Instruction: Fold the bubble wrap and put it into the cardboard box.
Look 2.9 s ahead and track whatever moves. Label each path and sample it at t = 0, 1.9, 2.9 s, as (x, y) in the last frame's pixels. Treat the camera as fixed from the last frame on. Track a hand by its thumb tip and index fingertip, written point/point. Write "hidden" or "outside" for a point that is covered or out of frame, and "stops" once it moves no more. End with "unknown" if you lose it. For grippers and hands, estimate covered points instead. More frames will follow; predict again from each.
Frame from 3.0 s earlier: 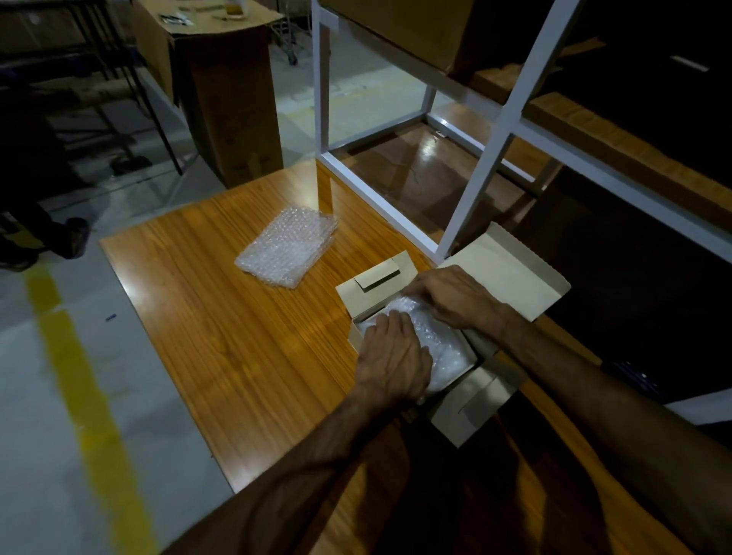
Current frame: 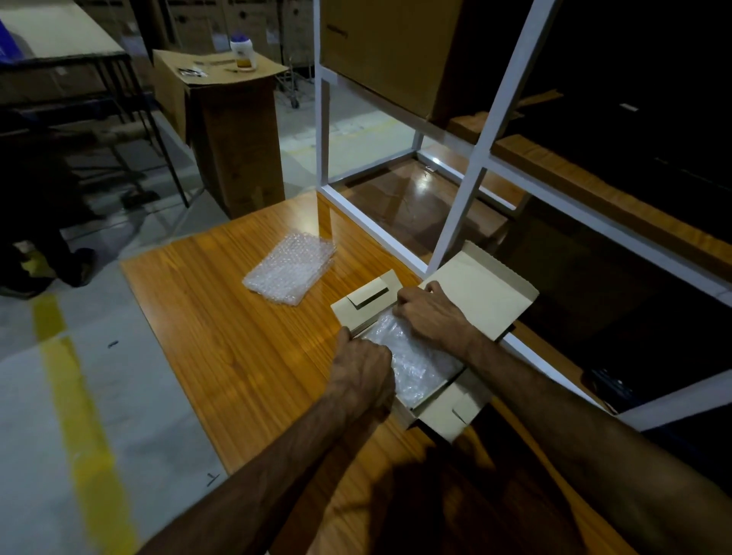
left hand: (380, 367)/(368, 372) (380, 368)/(366, 370) (385, 344)/(387, 318)
right hand: (400, 337)/(398, 316) (406, 324)/(406, 314) (409, 324)/(402, 311)

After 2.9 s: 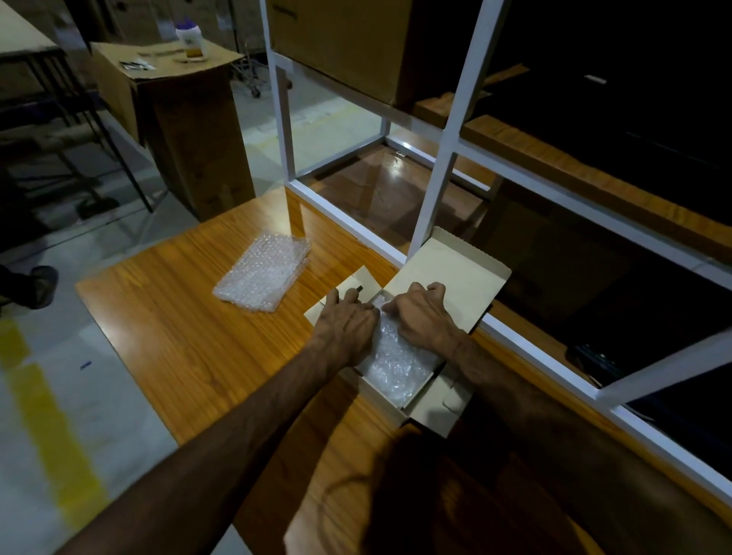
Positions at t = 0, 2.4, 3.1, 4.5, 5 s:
bubble wrap bundle: (395, 358) (380, 356) (382, 364) (397, 338) (365, 357)
left hand: (370, 344)/(369, 316) (360, 321)/(371, 308) (353, 335)/(351, 294) (334, 353)/(287, 308) (276, 337)/(262, 318)
right hand: (393, 320)/(385, 306) (397, 341)/(393, 324) (376, 333)/(371, 322) (341, 353)/(355, 358) (368, 357)/(350, 341)

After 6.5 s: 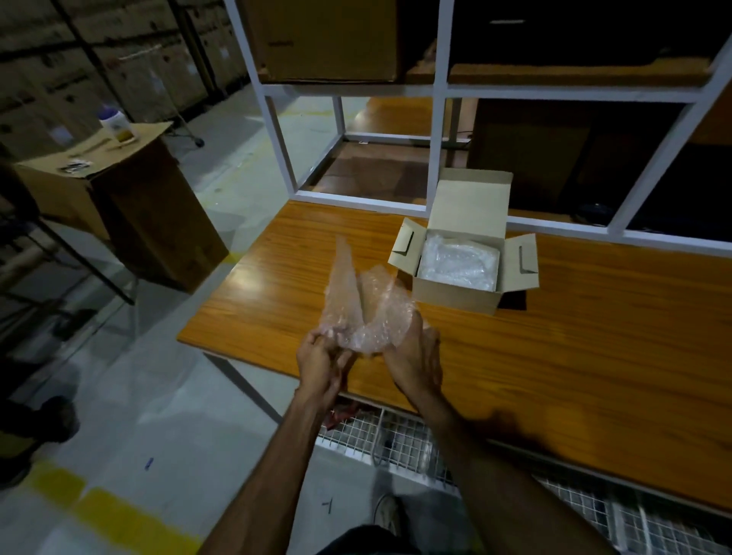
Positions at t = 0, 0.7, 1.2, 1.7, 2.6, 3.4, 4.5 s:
bubble wrap sheet: (366, 311) (371, 358) (362, 349) (358, 351) (348, 350) (364, 349) (389, 351)
left hand: (338, 337)/(336, 331) (309, 386)/(309, 372) (314, 354)/(293, 355) (345, 384)/(335, 383) (325, 381)/(316, 372) (338, 375)/(317, 351) (352, 399)/(369, 358)
right hand: (380, 341)/(409, 310) (399, 420)/(401, 379) (381, 419)/(385, 371) (411, 382)/(442, 347) (415, 365)/(409, 355) (400, 377)/(407, 357) (420, 400)/(406, 369)

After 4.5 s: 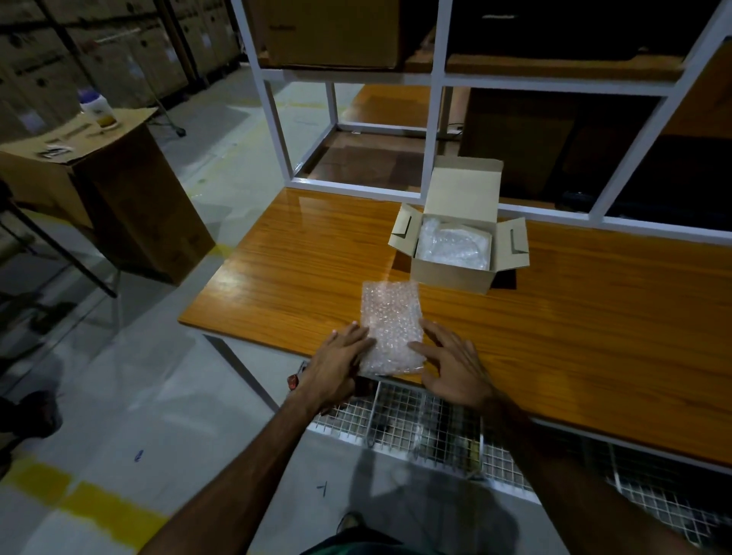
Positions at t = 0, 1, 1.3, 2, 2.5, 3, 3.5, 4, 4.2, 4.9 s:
bubble wrap sheet: (391, 327) (393, 317) (392, 316) (395, 310) (441, 272) (461, 233) (465, 238) (457, 236) stops
left hand: (356, 374)/(372, 335) (373, 321)/(364, 316) (368, 319)/(364, 322) (378, 309)/(372, 308) (416, 271)/(408, 266) (430, 238)/(439, 226) (456, 245)/(450, 227) (453, 245)/(446, 225) (453, 245)/(446, 225) (457, 250)/(445, 226)
right hand: (421, 372)/(408, 345) (421, 326)/(419, 333) (417, 326)/(422, 333) (412, 315)/(422, 334) (462, 286)/(467, 286) (477, 243)/(476, 225) (470, 251)/(470, 227) (458, 250)/(456, 223) (452, 246)/(457, 226) (452, 257)/(455, 230)

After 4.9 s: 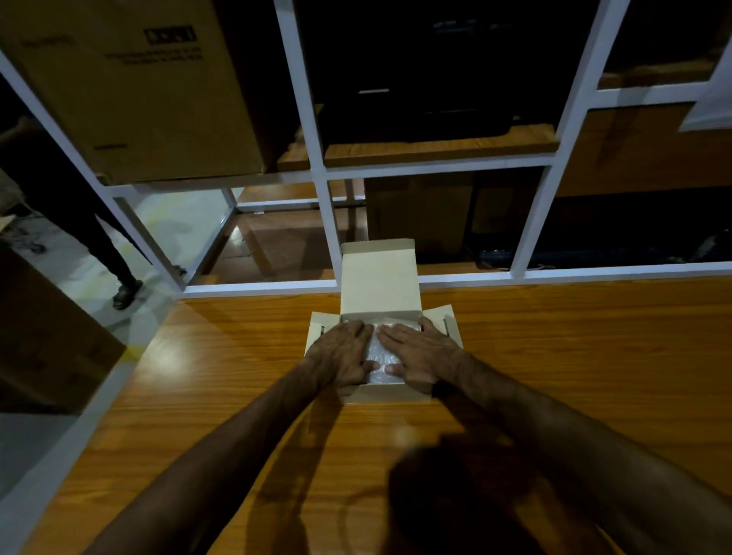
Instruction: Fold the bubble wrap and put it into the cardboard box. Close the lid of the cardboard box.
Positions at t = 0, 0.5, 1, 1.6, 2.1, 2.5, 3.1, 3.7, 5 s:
bubble wrap sheet: (379, 351) (379, 365) (389, 362) (380, 356) stops
left hand: (385, 364)/(367, 326) (384, 365)/(369, 329) (402, 379)/(398, 339) (398, 372)/(395, 339) (379, 362)/(376, 346) (310, 343)/(296, 330) (367, 339)/(364, 347) (370, 354)/(352, 323) (358, 356)/(335, 321)
right hand: (382, 367)/(379, 328) (385, 369)/(381, 334) (450, 345)/(471, 323) (410, 357)/(412, 334) (400, 371)/(404, 337) (409, 364)/(403, 339) (408, 363)/(401, 339) (406, 345)/(402, 339) (429, 293)/(418, 295)

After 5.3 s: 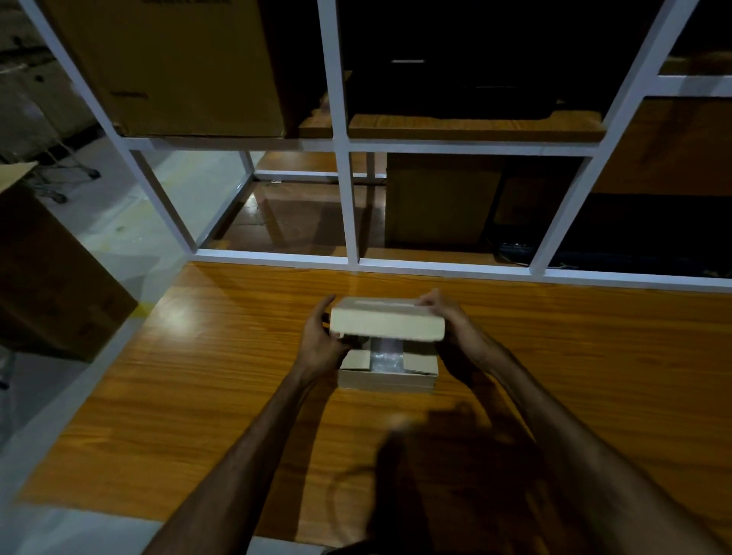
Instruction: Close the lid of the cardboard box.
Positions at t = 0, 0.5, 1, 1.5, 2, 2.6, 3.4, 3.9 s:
left hand: (362, 341)/(336, 298) (342, 357)/(341, 321) (354, 368)/(343, 332) (346, 364)/(347, 344) (349, 374)/(356, 360) (377, 386)/(375, 367) (383, 397)/(375, 366) (383, 395)/(375, 364)
right hand: (427, 296)/(415, 308) (396, 366)/(405, 319) (406, 366)/(415, 326) (416, 370)/(419, 341) (423, 374)/(420, 356) (425, 383)/(418, 369) (413, 386)/(405, 371) (412, 382)/(405, 369)

